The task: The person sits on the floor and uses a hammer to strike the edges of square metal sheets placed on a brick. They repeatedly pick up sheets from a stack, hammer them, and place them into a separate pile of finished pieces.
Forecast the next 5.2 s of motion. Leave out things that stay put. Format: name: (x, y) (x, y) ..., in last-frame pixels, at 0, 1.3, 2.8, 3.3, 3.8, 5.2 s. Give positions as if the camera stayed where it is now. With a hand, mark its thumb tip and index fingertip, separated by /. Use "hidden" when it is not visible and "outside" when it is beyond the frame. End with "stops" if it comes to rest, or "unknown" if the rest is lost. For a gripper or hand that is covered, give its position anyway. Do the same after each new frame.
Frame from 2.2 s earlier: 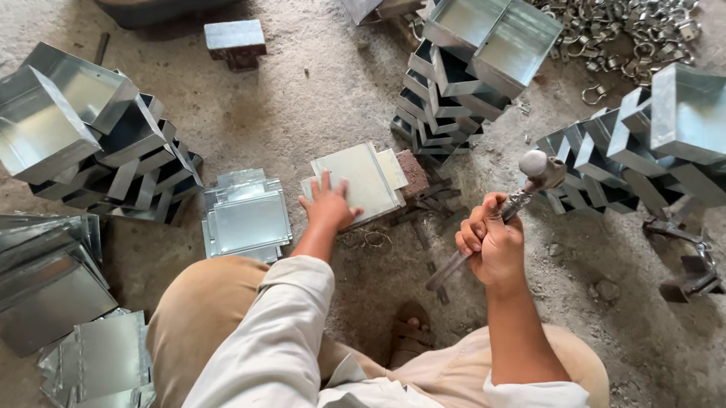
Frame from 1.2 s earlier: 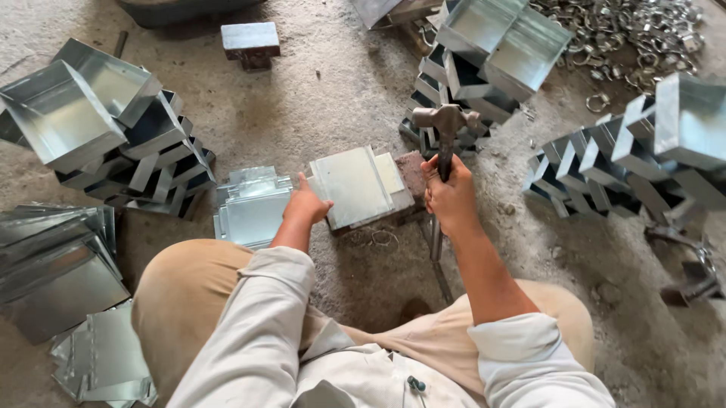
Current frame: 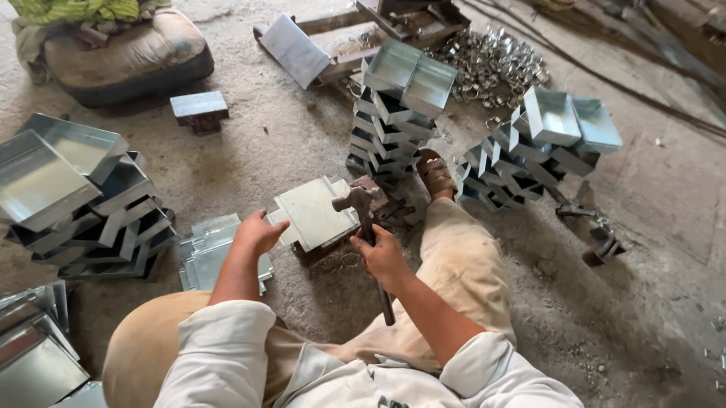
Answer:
metal hammer: (369, 235) (375, 207) (358, 215) (352, 234) (347, 217) (369, 219)
square metal sheet with tabs: (315, 213) (297, 212) (288, 203) (272, 219) (279, 215) (331, 220)
left hand: (288, 222)/(260, 209) (261, 231)/(286, 239) (270, 228)/(261, 238) (247, 246)/(240, 249) (262, 234)/(257, 236) (274, 172)/(265, 173)
right hand: (352, 236)/(358, 240) (364, 209)/(368, 208) (347, 219)/(351, 219) (345, 238)/(351, 231) (321, 222)/(330, 213) (325, 235)/(316, 220)

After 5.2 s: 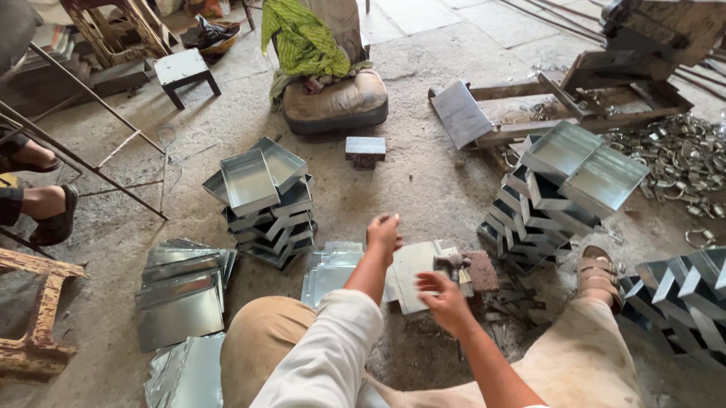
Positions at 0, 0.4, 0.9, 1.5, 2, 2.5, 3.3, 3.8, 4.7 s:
metal hammer: (456, 279) (456, 279) (456, 279) (456, 279) (456, 279) (456, 279) (456, 279) (456, 279) (494, 260)
square metal sheet with tabs: (414, 270) (414, 270) (414, 270) (414, 270) (414, 270) (414, 270) (414, 270) (414, 270) (383, 241)
left hand: (397, 218)/(390, 216) (377, 190)/(379, 194) (353, 194)/(358, 199) (354, 211)/(357, 216) (352, 210)/(358, 216) (403, 240)/(400, 233) (411, 227)/(412, 219) (365, 256)/(349, 252) (367, 271)/(355, 244)
right hand: (421, 296)/(418, 278) (378, 347)/(377, 311) (388, 345)/(383, 311) (385, 355)/(374, 331) (391, 374)/(379, 350) (383, 344)/(373, 325) (302, 380)/(281, 358) (453, 310)/(448, 303) (465, 278)/(471, 278)

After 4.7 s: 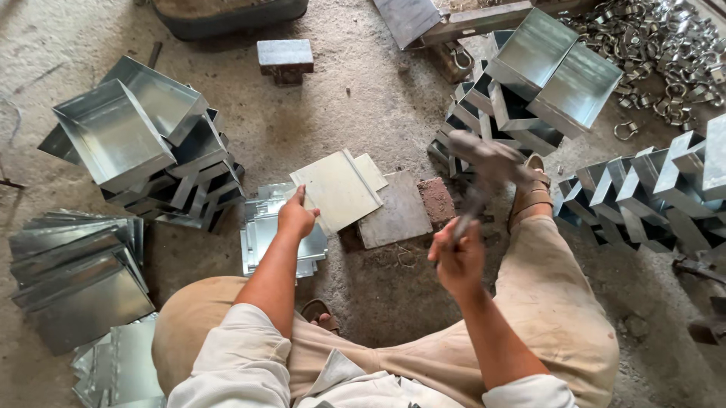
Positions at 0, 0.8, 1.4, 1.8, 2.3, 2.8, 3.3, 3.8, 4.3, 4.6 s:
metal hammer: (472, 205) (455, 197) (432, 194) (407, 220) (580, 216) (458, 201) (426, 209) (400, 234) (441, 236) (440, 201)
left hand: (320, 213)/(300, 183) (320, 216)/(310, 186) (319, 216)/(309, 186) (320, 217)/(310, 188) (331, 218)/(307, 186) (332, 221)/(308, 184) stops
right hand: (441, 231)/(447, 229) (444, 217)/(441, 217) (426, 214)/(432, 223) (409, 231)/(419, 234) (541, 230)/(518, 211) (444, 212)/(444, 220) (423, 223)/(426, 234) (401, 234)/(410, 241) (426, 244)/(425, 238) (442, 225)/(434, 231)

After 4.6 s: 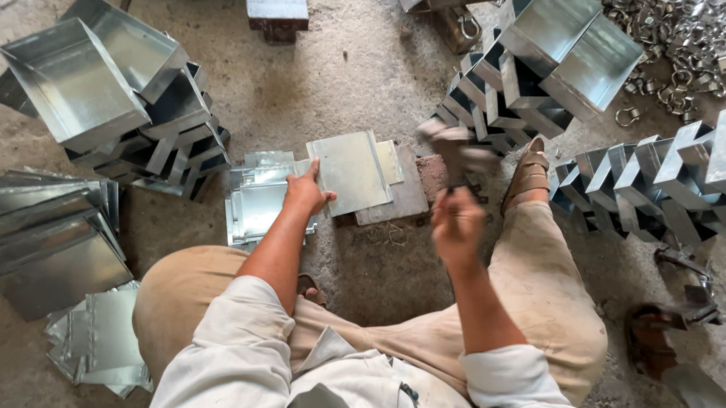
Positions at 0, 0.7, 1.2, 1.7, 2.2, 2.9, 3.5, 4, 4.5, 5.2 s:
metal hammer: (454, 181) (558, 211) (445, 179) (412, 205) (464, 212) (419, 210) (477, 215) (613, 271) (498, 162) (471, 157)
square metal sheet with tabs: (351, 172) (352, 178) (353, 178) (351, 178) (353, 175) (354, 175) (358, 179) (358, 179) (357, 177) (359, 185)
left hand: (336, 197)/(315, 156) (336, 203)/(319, 162) (337, 204)/(319, 162) (335, 202)/(317, 160) (337, 202)/(317, 160) (337, 200)/(319, 158) (339, 206)/(325, 162) stops
right hand: (451, 206)/(440, 211) (525, 234)/(503, 209) (441, 204)/(441, 212) (417, 211)/(420, 218) (446, 225)/(447, 224) (421, 217)/(424, 220) (445, 223)/(447, 211) (555, 266)/(536, 220) (485, 191)/(486, 184) (452, 186)/(451, 198)

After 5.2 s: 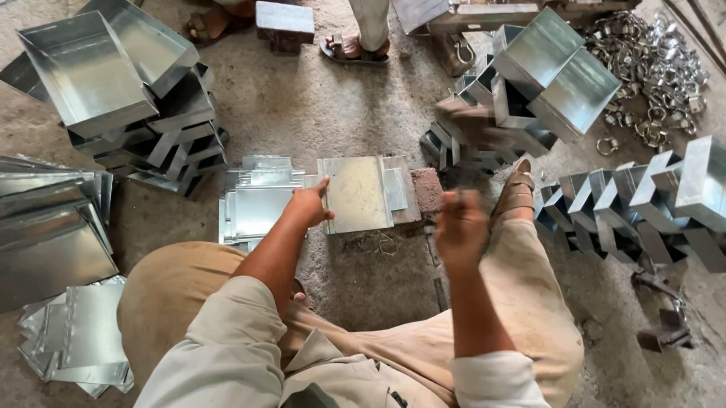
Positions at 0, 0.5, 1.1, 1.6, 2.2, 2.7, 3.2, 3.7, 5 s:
metal hammer: (467, 172) (405, 208) (415, 200) (533, 265) (653, 206) (444, 178) (411, 199) (550, 234) (534, 203)
right hand: (448, 197)/(446, 209) (404, 220)/(412, 227) (425, 222)/(428, 226) (484, 236)/(480, 230) (617, 225)/(595, 191) (433, 194)/(438, 204) (412, 214)/(418, 214) (481, 212)/(477, 206) (479, 196)/(477, 198)

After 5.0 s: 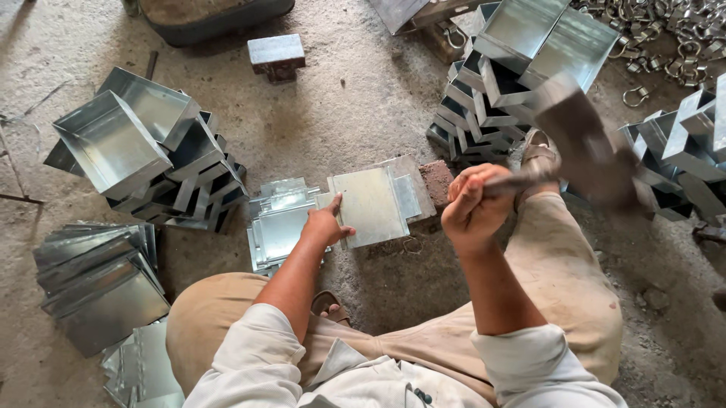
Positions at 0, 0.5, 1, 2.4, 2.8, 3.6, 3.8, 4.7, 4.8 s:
metal hammer: (528, 179) (437, 159) (410, 191) (407, 183) (409, 188) (452, 185) (425, 194) (432, 208) (431, 213)
left hand: (354, 234)/(338, 193) (354, 234)/(338, 192) (353, 235)/(337, 192) (351, 237)/(335, 193) (350, 237)/(334, 194) (334, 203)/(311, 197) (333, 203)/(311, 197) (334, 197)/(314, 194) (333, 195)/(311, 191)
right hand: (469, 183)/(469, 186) (435, 186)/(440, 186) (415, 206)/(423, 200) (407, 191)/(405, 175) (408, 198)/(412, 178) (445, 195)/(459, 177) (425, 196)/(432, 178) (430, 216)/(437, 198) (434, 221)/(437, 203)

